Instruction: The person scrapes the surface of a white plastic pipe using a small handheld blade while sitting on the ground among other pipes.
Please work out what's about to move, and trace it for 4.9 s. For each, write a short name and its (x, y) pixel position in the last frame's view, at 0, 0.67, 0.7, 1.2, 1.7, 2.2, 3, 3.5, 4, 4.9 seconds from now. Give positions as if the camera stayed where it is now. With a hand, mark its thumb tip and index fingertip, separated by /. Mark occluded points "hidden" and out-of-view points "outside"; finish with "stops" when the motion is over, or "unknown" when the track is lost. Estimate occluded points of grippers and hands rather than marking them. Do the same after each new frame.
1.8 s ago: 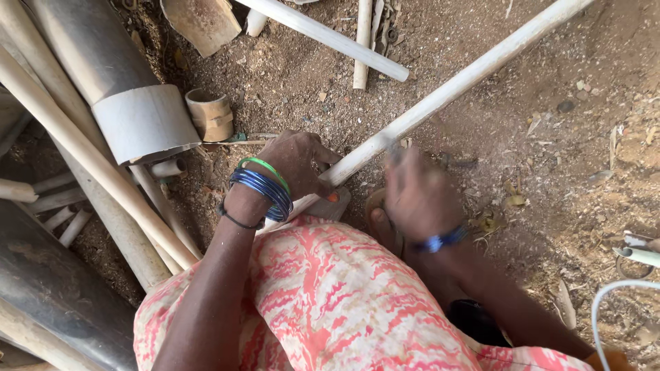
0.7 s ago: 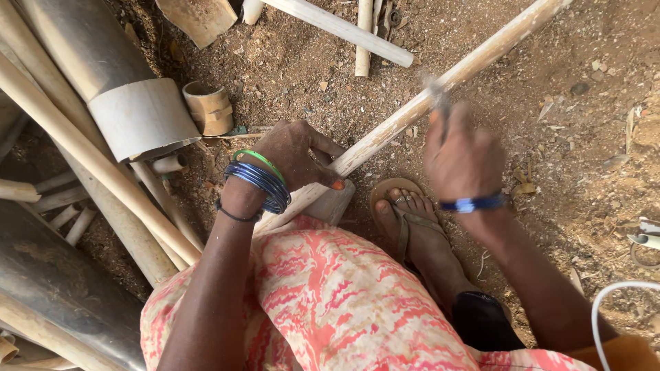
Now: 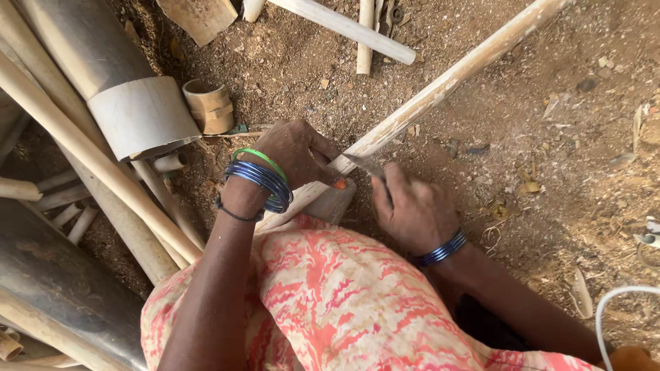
long white plastic pipe with brown stains: (404, 116) (405, 117) (406, 115) (403, 114) (406, 120) (404, 121) (380, 120) (387, 123) stops
small knife: (373, 170) (458, 87) (464, 82) (439, 96) (406, 130) (364, 169) (453, 90) (450, 91) (461, 84) (426, 116)
left hand: (339, 186)/(336, 161) (345, 188)/(336, 163) (346, 187)/(335, 163) (340, 187)/(334, 162) (312, 199)/(309, 178) (313, 203)/(308, 179) (337, 178)/(322, 161) (342, 174)/(325, 166) (350, 180)/(341, 157) (342, 183)/(333, 161)
right hand: (380, 174)/(390, 179) (447, 107)/(458, 122) (454, 96)/(464, 113) (432, 107)/(444, 119) (399, 139)/(415, 137) (371, 172)/(389, 173) (441, 105)/(450, 106) (444, 99)/(455, 105) (455, 94)/(465, 105) (416, 128)/(430, 132)

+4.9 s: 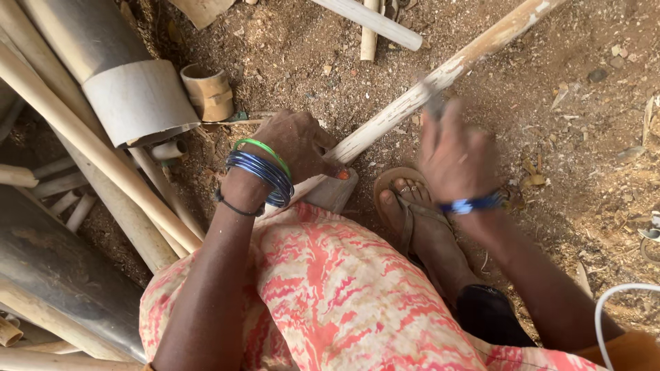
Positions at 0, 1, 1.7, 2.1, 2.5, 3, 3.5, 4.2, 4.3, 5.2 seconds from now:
long white plastic pipe with brown stains: (397, 111) (409, 108) (407, 109) (400, 115) (398, 116) (396, 117) (411, 110) (412, 102) (410, 106) (400, 106)
small knife: (434, 103) (372, 166) (456, 79) (413, 128) (406, 127) (421, 115) (497, 96) (436, 126) (491, 100) (565, 41)
right hand: (423, 116)/(438, 120) (382, 166)/(395, 169) (448, 99)/(462, 109) (413, 140)/(431, 144) (404, 137)/(420, 146) (415, 135)/(427, 130) (481, 88)/(502, 67) (432, 148)/(433, 120) (479, 96)/(494, 69) (556, 50)/(547, 58)

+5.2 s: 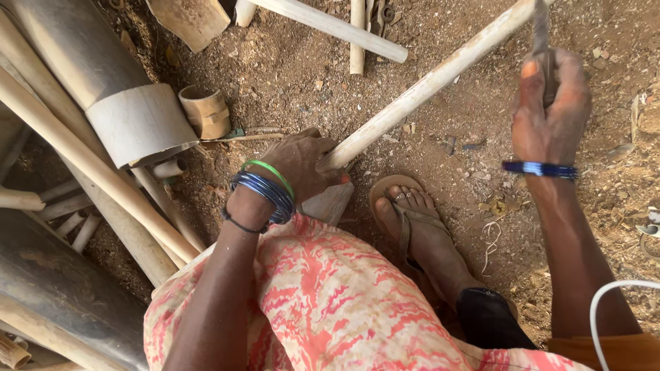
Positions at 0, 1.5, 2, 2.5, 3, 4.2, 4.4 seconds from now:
long white plastic pipe with brown stains: (390, 116) (394, 119) (383, 120) (390, 117) (403, 106) (396, 147) (391, 153)
small knife: (542, 49) (368, 181) (436, 107) (440, 106) (422, 136) (376, 191) (409, 156)
left hand: (347, 179)/(332, 157) (340, 187)/(334, 159) (340, 178)/(333, 155) (342, 177)/(335, 155) (346, 178)/(335, 157) (324, 202)/(315, 181) (331, 205)/(320, 181)
right hand: (534, 58)/(527, 65) (381, 187)/(392, 189) (436, 123)/(443, 121) (442, 125)/(452, 128) (423, 153)/(446, 151) (384, 205)/(371, 168) (411, 157)/(413, 119)

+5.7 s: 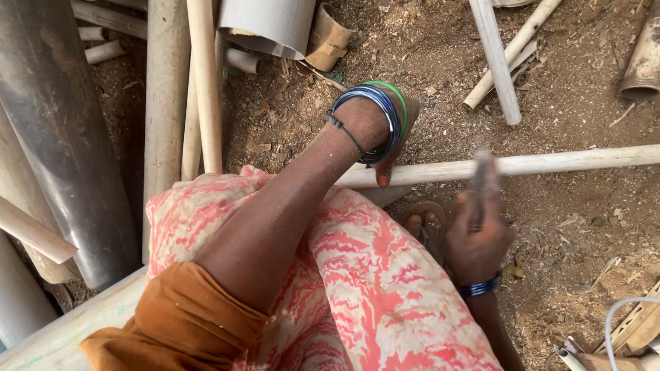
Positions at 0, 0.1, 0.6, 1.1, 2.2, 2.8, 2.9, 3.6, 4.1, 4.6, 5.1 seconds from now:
long white plastic pipe with brown stains: (464, 170) (463, 170) (463, 169) (465, 172) (473, 173) (468, 170) (471, 172) (481, 170) (473, 168) (487, 175) (486, 173)
small knife: (478, 185) (468, 194) (459, 196) (425, 201) (513, 189) (463, 204) (547, 192) (468, 205) (480, 185) (444, 201) (496, 208)
left hand: (378, 188)/(381, 139) (379, 187)/(382, 139) (379, 185)/(383, 142) (378, 183)/(383, 142) (381, 186)/(385, 148) (385, 190)/(390, 150) (385, 191)/(391, 151) (387, 189)/(390, 150) (384, 197)/(387, 149) (394, 198)/(399, 149) (389, 201)/(391, 159)
right hand: (458, 192)/(483, 159) (454, 198)/(482, 165) (437, 202)/(463, 171) (420, 217)/(443, 184) (493, 194)/(527, 161) (455, 218)/(480, 179) (523, 196)/(554, 164) (463, 224)/(482, 172) (471, 191)/(494, 154) (434, 209)/(454, 178) (485, 212)/(514, 188)

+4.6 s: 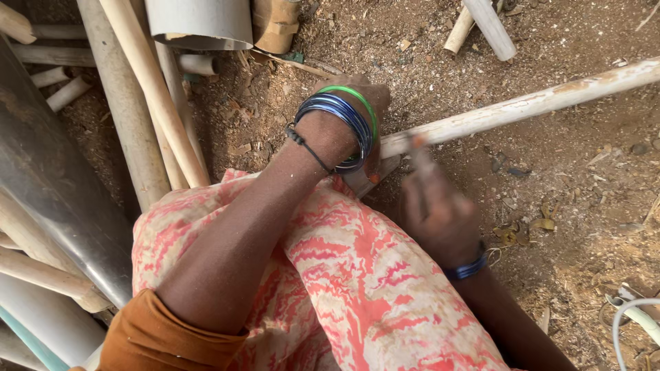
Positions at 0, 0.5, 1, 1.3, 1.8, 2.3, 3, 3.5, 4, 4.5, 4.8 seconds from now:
small knife: (417, 167) (481, 157) (529, 135) (559, 127) (500, 151) (504, 144) (614, 124) (407, 183) (518, 153) (473, 162) (548, 139)
left hand: (368, 176)/(363, 123) (363, 181)/(357, 137) (361, 183)/(362, 138) (363, 174)/(369, 135) (358, 173)/(362, 136) (359, 175)/(361, 139) (388, 156)/(384, 141) (382, 165)/(378, 139) (389, 163)/(384, 129) (380, 172)/(377, 138) (383, 175)/(378, 137)
right hand: (411, 178)/(419, 141) (471, 165)/(495, 132) (506, 141)/(550, 114) (535, 134)/(583, 102) (491, 158)/(532, 116) (490, 151)/(523, 109) (594, 129)/(648, 102) (416, 199)/(436, 156) (501, 166)/(548, 126) (459, 174)/(498, 136) (520, 144)/(563, 109)

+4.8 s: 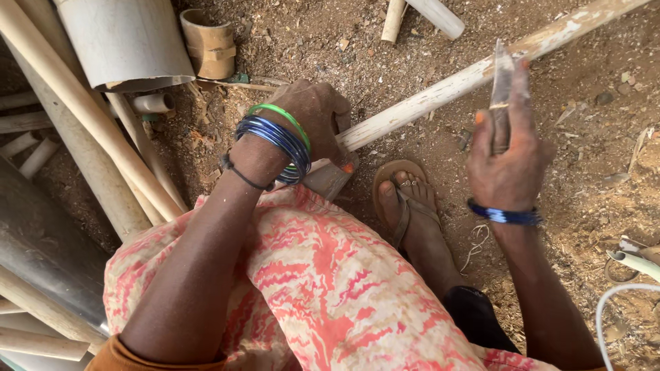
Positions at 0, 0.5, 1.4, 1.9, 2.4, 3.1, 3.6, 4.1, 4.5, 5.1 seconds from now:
long white plastic pipe with brown stains: (418, 105) (412, 109) (417, 100) (447, 124) (444, 127) (437, 127) (438, 130) (425, 129) stops
small knife: (500, 99) (449, 119) (477, 103) (631, 79) (456, 151) (553, 138) (562, 130) (607, 116) (506, 132) (540, 144)
left hand: (348, 170)/(336, 133) (365, 81)/(330, 126) (379, 127)/(364, 124) (368, 165)/(356, 150) (396, 157)/(402, 128) (403, 151)/(398, 130) (399, 144)/(408, 125) (392, 149)/(398, 132) (386, 152)/(384, 130) (390, 147)/(387, 141)
right hand: (475, 110)/(507, 65) (440, 131)/(465, 83) (468, 111)/(498, 66) (611, 93)/outside (451, 166)/(462, 132) (550, 141)/(556, 122) (556, 130)/(570, 112) (590, 120)/(605, 98) (502, 150)/(502, 135) (533, 125)/(536, 123)

